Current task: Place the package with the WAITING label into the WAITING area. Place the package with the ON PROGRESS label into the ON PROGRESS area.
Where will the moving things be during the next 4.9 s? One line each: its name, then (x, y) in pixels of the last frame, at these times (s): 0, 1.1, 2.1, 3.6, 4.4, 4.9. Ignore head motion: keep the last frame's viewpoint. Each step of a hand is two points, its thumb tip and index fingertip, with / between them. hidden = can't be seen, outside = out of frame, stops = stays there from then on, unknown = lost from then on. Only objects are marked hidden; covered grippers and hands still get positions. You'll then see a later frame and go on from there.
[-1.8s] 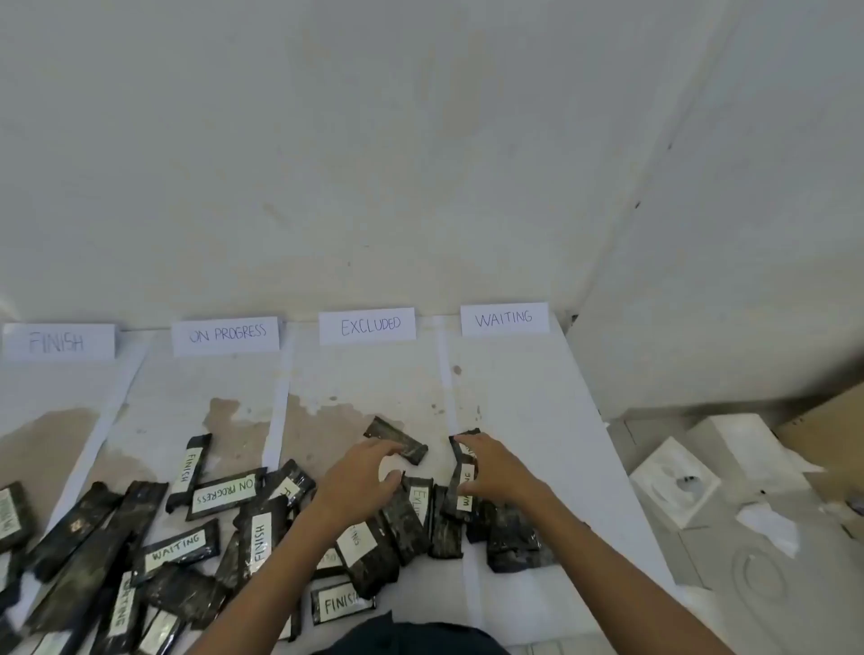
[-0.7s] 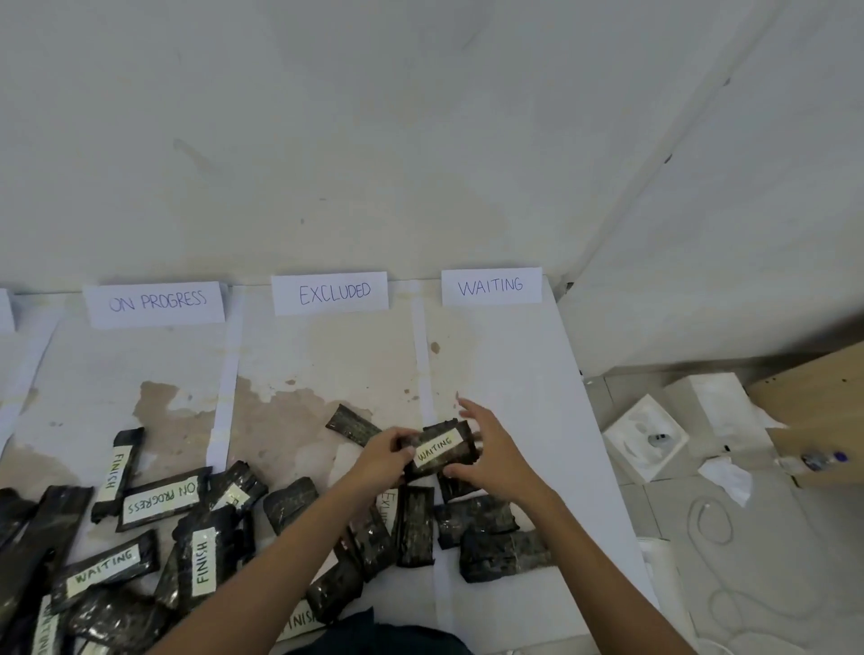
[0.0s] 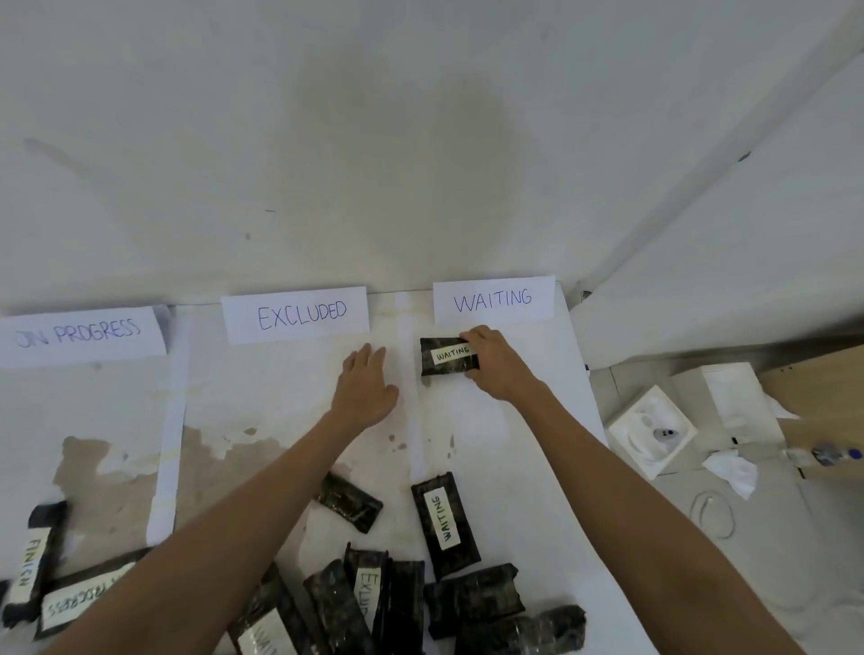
flat black WAITING package: (444, 523) (435, 511) (496, 444) (525, 352) stops
wide black ON PROGRESS package: (474, 598) (474, 598) (474, 598) (474, 598) (443, 608) (384, 612)
left hand: (389, 383)/(377, 345) (387, 522)/(388, 486) (439, 449)/(445, 427) (428, 534)/(436, 505) (408, 616)/(409, 580) (368, 597)/(358, 578)
right hand: (467, 373)/(463, 334) (430, 536)/(445, 484) (520, 441)/(522, 420) (508, 534)/(500, 508) (459, 634)/(462, 576) outside/(412, 612)

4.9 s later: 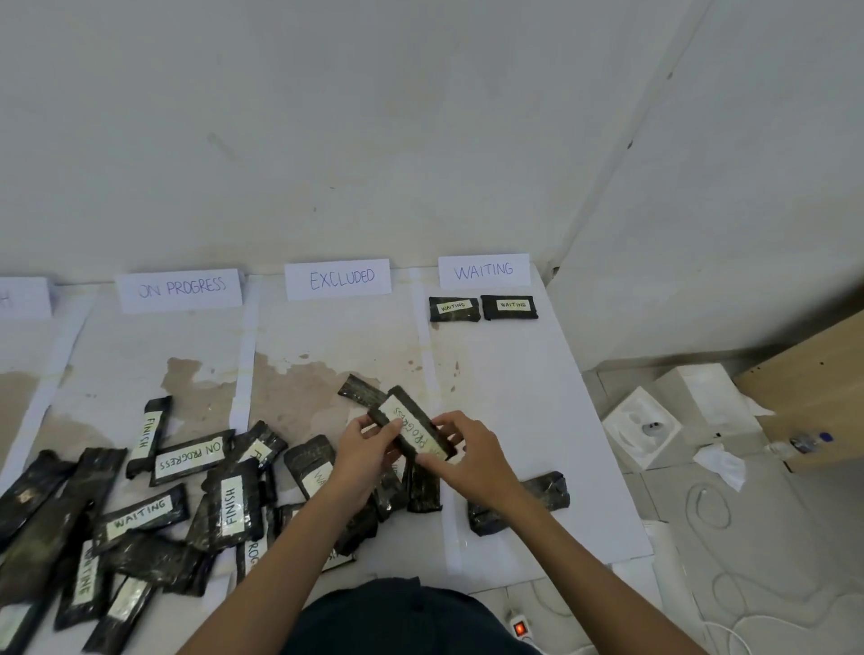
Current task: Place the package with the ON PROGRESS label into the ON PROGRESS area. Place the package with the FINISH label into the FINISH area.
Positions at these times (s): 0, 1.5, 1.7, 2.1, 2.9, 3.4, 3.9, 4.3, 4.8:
wide black ON PROGRESS package: (412, 427) (202, 341) (197, 336) (198, 339) stops
narrow black FINISH package: (149, 436) (149, 436) (149, 436) (149, 436) (144, 434) (141, 438) (51, 364) (9, 342) (1, 345)
left hand: (400, 422)/(391, 418) (134, 370)/(137, 341) (139, 361)/(140, 334) (148, 365)/(151, 342) (110, 427)/(123, 409) (63, 436)/(80, 414) outside outside outside
right hand: (420, 455)/(431, 427) (230, 335)/(223, 324) (222, 329)/(216, 320) (212, 348)/(221, 321) (119, 427)/(165, 394) (110, 447)/(162, 398) (54, 378)/(54, 345) (18, 350)/(7, 328) (14, 354)/outside

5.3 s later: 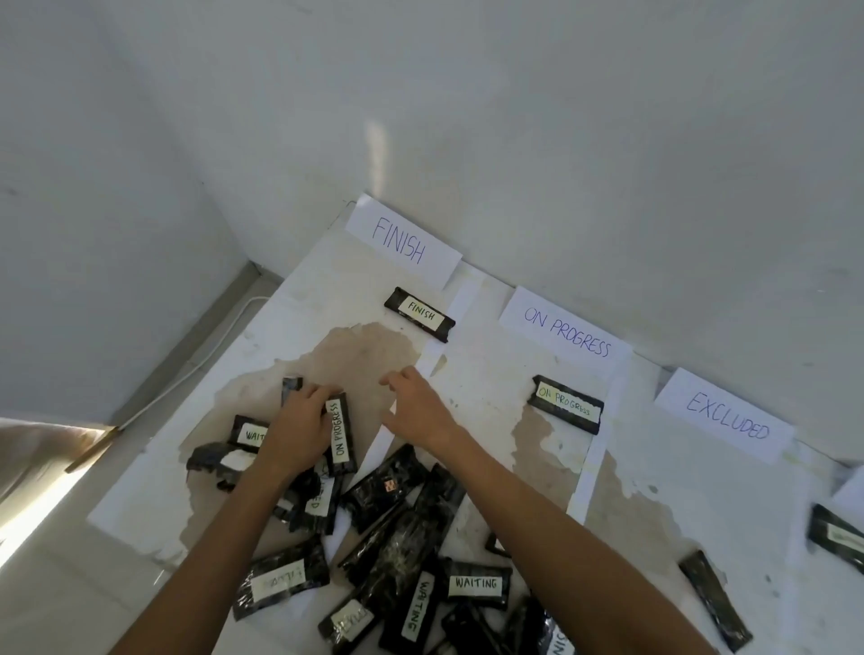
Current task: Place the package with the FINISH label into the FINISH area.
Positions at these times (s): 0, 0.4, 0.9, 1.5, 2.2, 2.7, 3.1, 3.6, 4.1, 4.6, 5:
narrow black ON PROGRESS package: (339, 432) (337, 436) (352, 441) (476, 374) (480, 362) (487, 364) (492, 351) stops
left hand: (324, 412)/(337, 386) (292, 431)/(297, 393) (306, 426)/(300, 381) (420, 400)/(425, 356) (426, 354)/(430, 316) (457, 373)/(478, 356) (467, 357)/(486, 343) (453, 346)/(469, 332) (411, 325)/(424, 309) (420, 344)/(431, 334) (405, 435)/(417, 426)
right hand: (388, 409)/(381, 377) (340, 416)/(319, 409) (366, 419)/(351, 414) (483, 389)/(494, 366) (486, 374)/(499, 355) (557, 405)/(548, 374) (550, 390)/(548, 360) (505, 376)/(504, 352) (510, 367)/(509, 344) (511, 388)/(501, 363) (469, 501)/(434, 484)

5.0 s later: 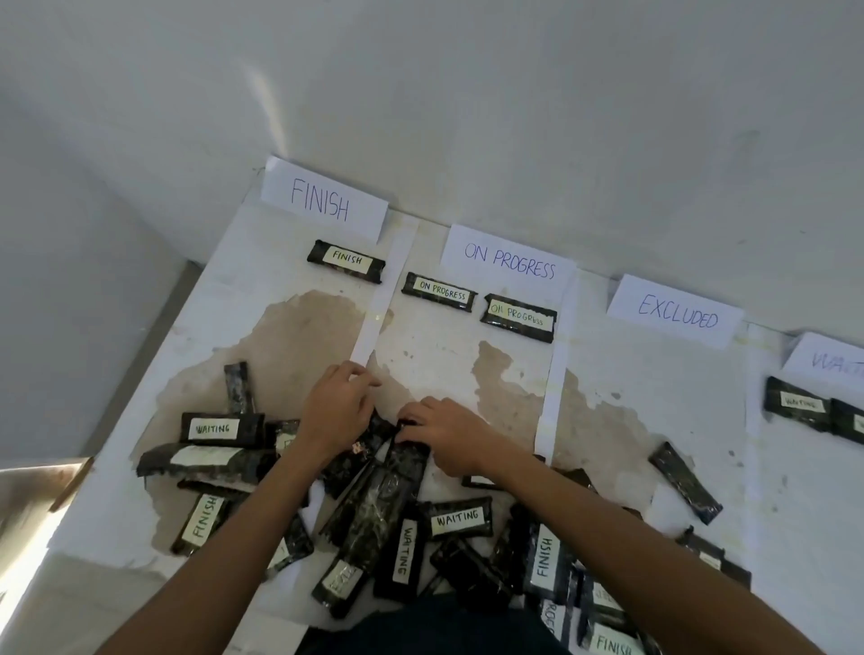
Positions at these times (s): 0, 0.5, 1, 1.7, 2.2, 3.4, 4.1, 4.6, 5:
wide black FINISH package: (405, 459) (415, 467) (437, 450) (433, 459) (375, 395) (270, 239) stops
long thin EXCLUDED package: (239, 388) (239, 388) (239, 388) (239, 388) (239, 388) (239, 388) (230, 378) (241, 377) (263, 394)
left hand: (363, 396)/(374, 384) (381, 438)/(392, 429) (402, 450)/(416, 430) (445, 504)/(439, 479) (354, 413)/(358, 396) (240, 290)/(241, 251) (198, 369)/(224, 356) (224, 401)/(236, 366) (234, 408)/(244, 378)
right hand: (439, 446)/(402, 437) (448, 452)/(434, 447) (472, 444)/(469, 428) (427, 498)/(439, 434) (366, 435)/(378, 374) (276, 255)/(285, 216) (215, 372)/(244, 353) (260, 373)/(269, 345) (310, 410)/(306, 382)

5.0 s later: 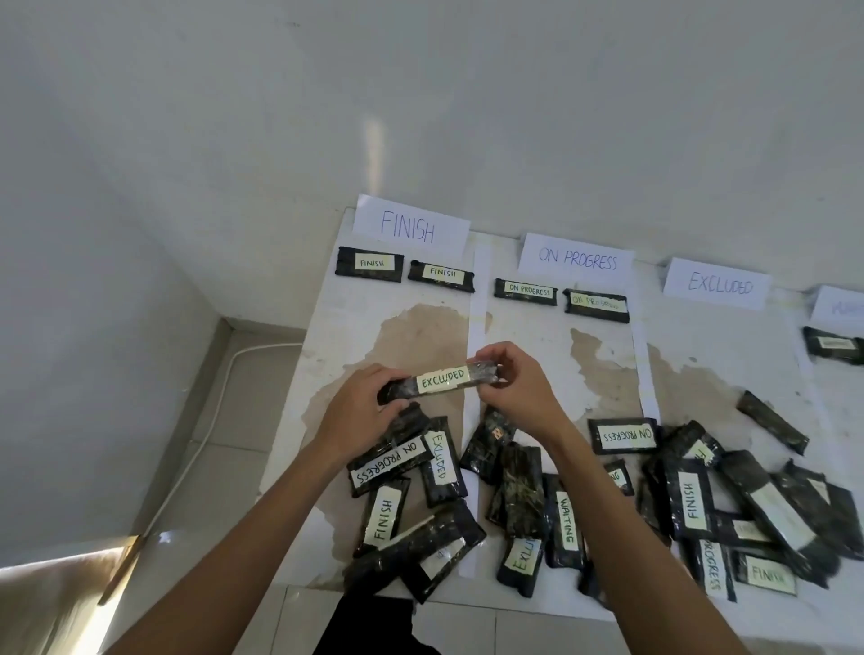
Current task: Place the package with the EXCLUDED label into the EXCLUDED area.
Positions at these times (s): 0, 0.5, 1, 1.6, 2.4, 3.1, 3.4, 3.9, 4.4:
long thin EXCLUDED package: (439, 380) (480, 370) (591, 335) (675, 319) (671, 311) (681, 310) stops
short black EXCLUDED package: (772, 421) (772, 421) (772, 421) (772, 421) (772, 421) (762, 418) (757, 417) (782, 404) (795, 429)
left hand: (407, 400)/(410, 372) (462, 377)/(468, 351) (541, 320)/(540, 286) (616, 342)/(620, 315) (643, 345)/(651, 314) (694, 404)/(696, 386) (708, 420)/(709, 405) (751, 412)/(747, 401) (771, 420)/(787, 409)
right hand: (480, 389)/(477, 362) (506, 382)/(500, 361) (617, 351)/(612, 330) (701, 333)/(695, 317) (702, 318)/(688, 300) (763, 402)/(748, 373) (772, 420)/(766, 399) (805, 423)/(809, 384) (813, 446)/(805, 409)

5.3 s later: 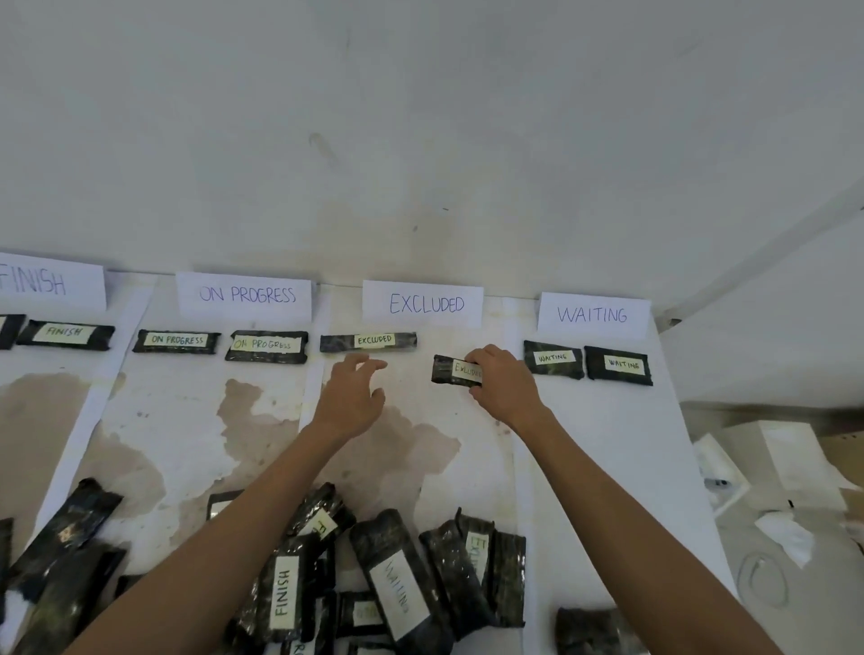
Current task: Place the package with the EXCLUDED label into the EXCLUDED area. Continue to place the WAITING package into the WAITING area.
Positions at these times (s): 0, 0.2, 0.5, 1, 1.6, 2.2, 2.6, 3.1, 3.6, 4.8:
short black EXCLUDED package: (463, 371) (462, 350) (456, 342) stops
glossy black WAITING package: (456, 578) (456, 578) (456, 578) (456, 578) (456, 578) (447, 568) (429, 587) (455, 583) (551, 491) (553, 386)
left hand: (377, 391)/(382, 362) (381, 375)/(377, 334) (396, 381)/(394, 341) (392, 376)/(395, 338) (394, 481)/(406, 460) (399, 574)/(410, 545) (411, 591)/(408, 565) (428, 598)/(418, 568) (503, 505)/(500, 475) (537, 402)/(543, 374)
right hand: (474, 382)/(468, 357) (470, 359)/(467, 337) (462, 351)/(458, 327) (468, 346)/(461, 319) (456, 463)/(446, 435) (449, 590)/(452, 565) (434, 624)/(427, 587) (465, 627)/(475, 556) (571, 525)/(574, 475) (598, 380)/(602, 366)

